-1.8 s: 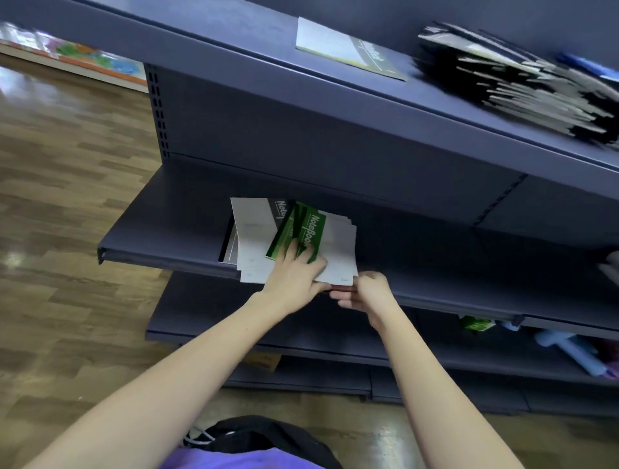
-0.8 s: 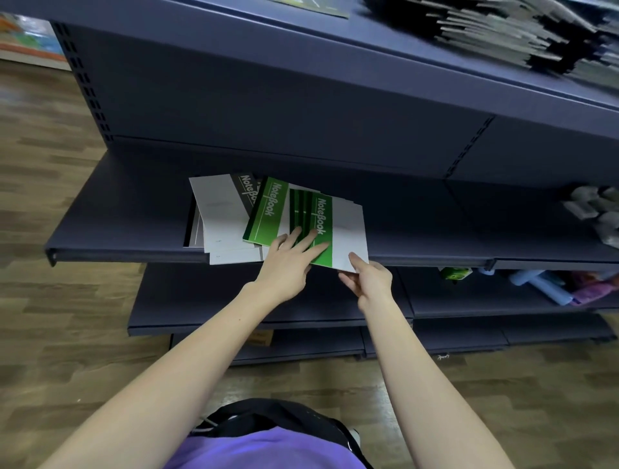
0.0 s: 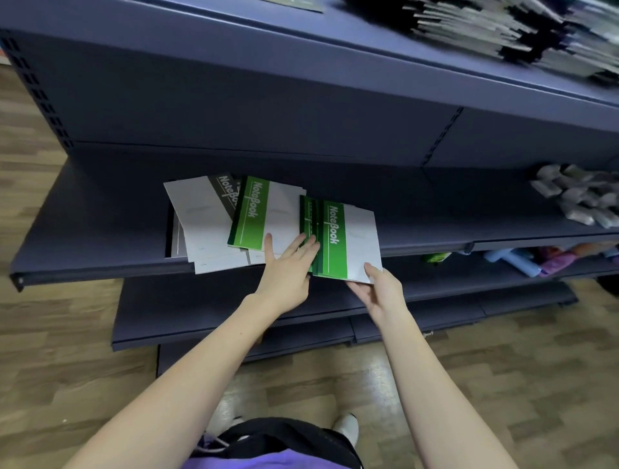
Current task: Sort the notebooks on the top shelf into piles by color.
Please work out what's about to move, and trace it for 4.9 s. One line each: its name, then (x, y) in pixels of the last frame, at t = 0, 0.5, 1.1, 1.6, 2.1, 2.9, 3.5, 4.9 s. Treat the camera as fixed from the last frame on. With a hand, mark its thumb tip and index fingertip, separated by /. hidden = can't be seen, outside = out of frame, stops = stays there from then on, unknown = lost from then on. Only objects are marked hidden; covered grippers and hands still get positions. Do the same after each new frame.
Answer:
bunch of green and white notebooks: (343, 241) (360, 253) (500, 294) outside outside outside outside outside
left hand: (302, 271)/(316, 237) (311, 274)/(327, 243) (450, 294)/(490, 248) (608, 273)/outside outside outside outside outside
right hand: (362, 267)/(361, 264) (385, 283)/(384, 274) (540, 335)/(538, 325) outside outside outside outside outside

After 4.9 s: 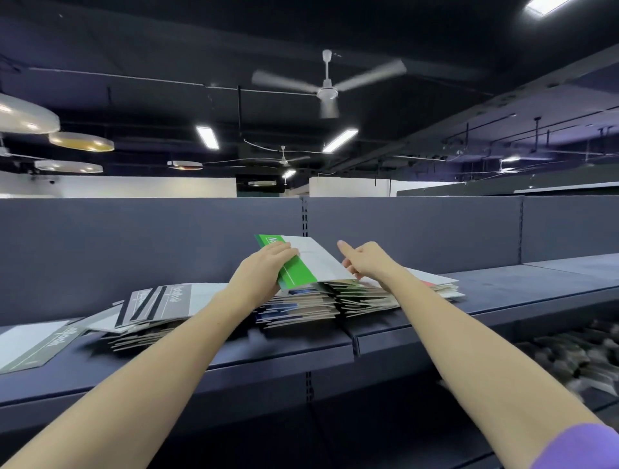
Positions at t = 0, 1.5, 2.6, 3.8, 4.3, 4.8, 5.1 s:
bunch of green and white notebooks: (305, 260) (356, 277) stops
left hand: (275, 275)/(295, 250) (380, 461)/(376, 458) outside outside outside outside outside
right hand: (339, 244)/(347, 270) (422, 467)/(416, 458) outside outside outside outside outside

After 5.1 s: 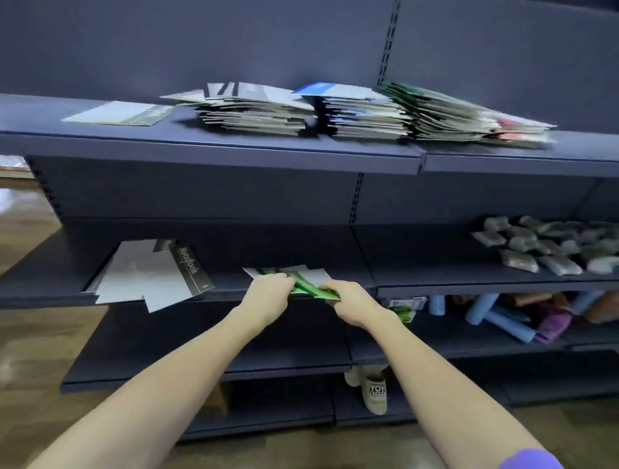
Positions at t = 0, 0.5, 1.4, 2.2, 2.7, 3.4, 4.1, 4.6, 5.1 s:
green and white notebook: (314, 283) (459, 238) (539, 3) (495, 71) (495, 71) (495, 71) hidden hidden hidden
green and white notebook: (288, 278) (358, 224) (383, 61) (382, 123) (353, 133) (406, 69) (437, 104) stops
gray and white notebook: (254, 274) (362, 253) (382, 35) (369, 93) (349, 129) (364, 122) (384, 114) (357, 98) (362, 42)
left hand: (279, 287)/(285, 290) (380, 213)/(384, 208) (438, 7)/(453, 9) (383, 104)/(429, 96) (295, 141)/(332, 106) (319, 120)/(336, 117) (327, 91)/(352, 89) (320, 54)/(329, 52) (255, 76)/(254, 68)
right hand: (335, 301)/(318, 288) (423, 231)/(413, 221) (534, 57)/(524, 38) (437, 123)/(406, 103) (440, 128)/(398, 108) (483, 66)/(468, 33) (409, 130)/(371, 106) (387, 76)/(370, 77) (410, 20)/(404, 13)

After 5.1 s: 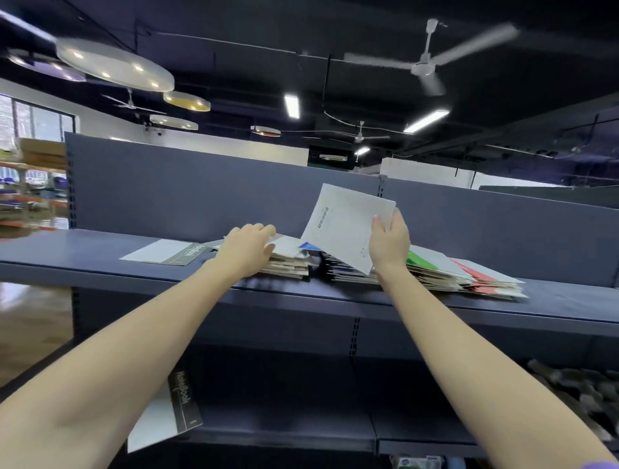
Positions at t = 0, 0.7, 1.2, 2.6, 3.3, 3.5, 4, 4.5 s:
gray and white notebook: (348, 226) (264, 247) (266, 235) (170, 253) (165, 251) (169, 253) (172, 253) (164, 254)
olive-gray and white notebook: (166, 252) (166, 252) (166, 252) (166, 252) (166, 252) (110, 256) (124, 253) (134, 256)
left hand: (270, 241)/(270, 234) (233, 241)/(236, 251) (216, 240)/(224, 241) (168, 253)/(157, 255) (163, 254)/(147, 262) (150, 249)/(141, 260) (153, 259)/(170, 259) (162, 257)/(160, 259)
right hand: (380, 217)/(376, 212) (271, 266)/(268, 248) (286, 229)/(286, 236) (201, 253)/(197, 252) (195, 265)/(188, 268) (191, 264)/(182, 269) (173, 262)/(180, 263) (188, 257)/(179, 255)

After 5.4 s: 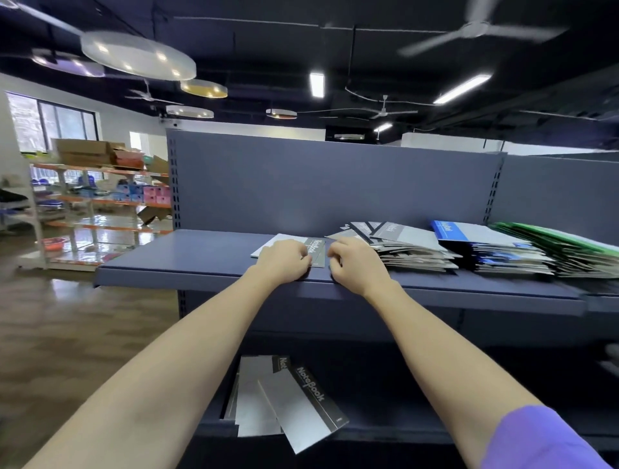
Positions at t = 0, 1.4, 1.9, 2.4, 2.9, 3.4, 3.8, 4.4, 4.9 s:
dark gray and white notebook: (302, 406) (312, 395) (313, 397) (338, 389) (343, 378) (425, 304) (486, 251) (437, 196) (416, 231)
bunch of gray and white notebooks: (253, 395) (259, 390) (280, 403) (295, 404) (320, 395) (375, 333) (417, 266) (398, 178) (357, 230)
left hand: (305, 253)/(304, 260) (251, 431)/(251, 409) (253, 435)/(268, 432) (273, 451)/(297, 408) (300, 408)/(315, 404) (357, 317)/(367, 315) (396, 242)/(408, 237) (365, 184)/(379, 170) (334, 250)/(350, 242)
right hand: (337, 260)/(337, 264) (330, 438)/(317, 410) (338, 425)/(331, 433) (378, 428)/(368, 428) (392, 406)/(381, 402) (459, 304)/(457, 306) (526, 240)/(528, 238) (485, 211)/(468, 191) (420, 260)/(414, 241)

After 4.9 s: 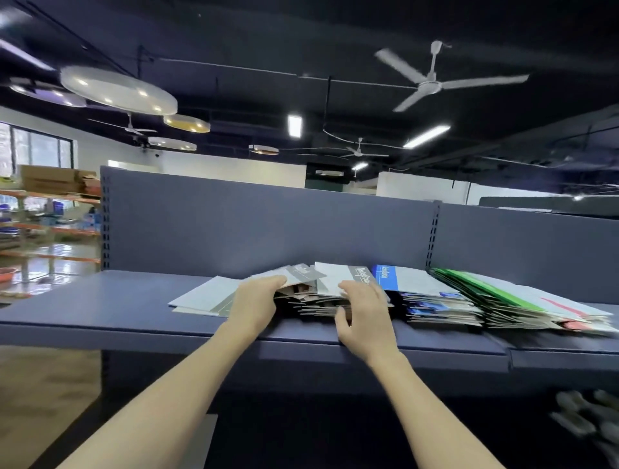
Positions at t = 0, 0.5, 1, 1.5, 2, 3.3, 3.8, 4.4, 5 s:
dark gray and white notebook: (346, 278) (344, 280) (279, 277) (206, 295) (217, 296) hidden hidden hidden hidden
bunch of gray and white notebooks: (285, 278) (287, 280) (249, 252) (207, 267) (218, 287) (224, 295) stops
left hand: (259, 299)/(278, 290) (264, 300)/(285, 291) (210, 273)/(237, 252) (157, 281)/(186, 276) (163, 294)/(175, 291) (202, 311)/(203, 305) (181, 320)/(185, 319) outside/(139, 467) outside
right hand: (345, 311)/(341, 291) (351, 302)/(344, 295) (288, 299)/(270, 287) (206, 298)/(222, 293) (248, 311)/(243, 311) (251, 315)/(238, 318) (226, 346)/(221, 352) outside outside

